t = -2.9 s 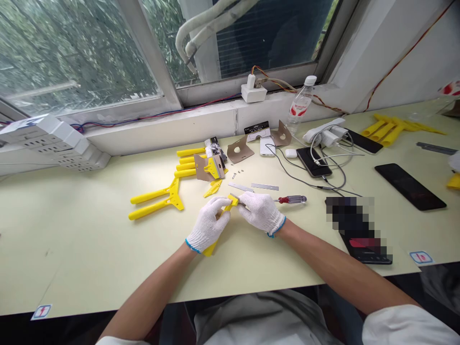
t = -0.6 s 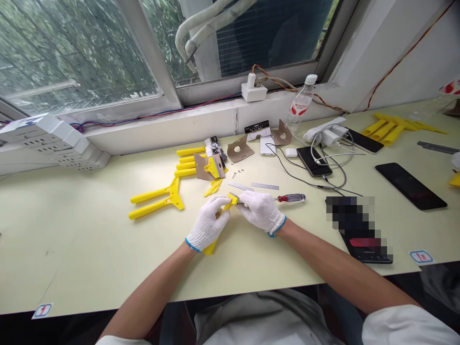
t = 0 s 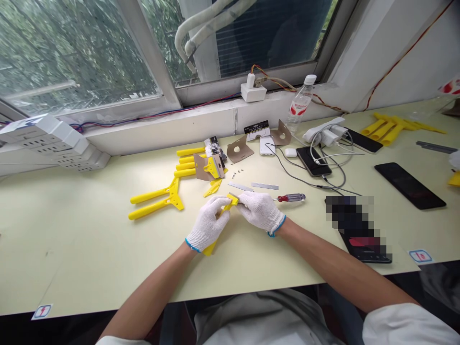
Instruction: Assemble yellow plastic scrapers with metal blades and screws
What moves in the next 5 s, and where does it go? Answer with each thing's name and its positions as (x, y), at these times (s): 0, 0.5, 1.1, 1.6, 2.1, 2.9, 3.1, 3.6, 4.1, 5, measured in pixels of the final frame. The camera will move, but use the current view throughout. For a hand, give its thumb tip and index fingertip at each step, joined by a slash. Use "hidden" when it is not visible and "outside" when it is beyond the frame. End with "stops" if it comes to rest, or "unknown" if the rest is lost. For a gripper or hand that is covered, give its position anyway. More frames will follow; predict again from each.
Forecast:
right hand: (237, 202)/(239, 204) (239, 204)/(238, 204) (238, 204)/(238, 205) (243, 203)/(245, 215) (238, 203)/(238, 205) (238, 201)/(238, 203) (238, 201)/(238, 202) (238, 202)/(237, 201) (238, 202)/(238, 204) (239, 202)/(239, 205)

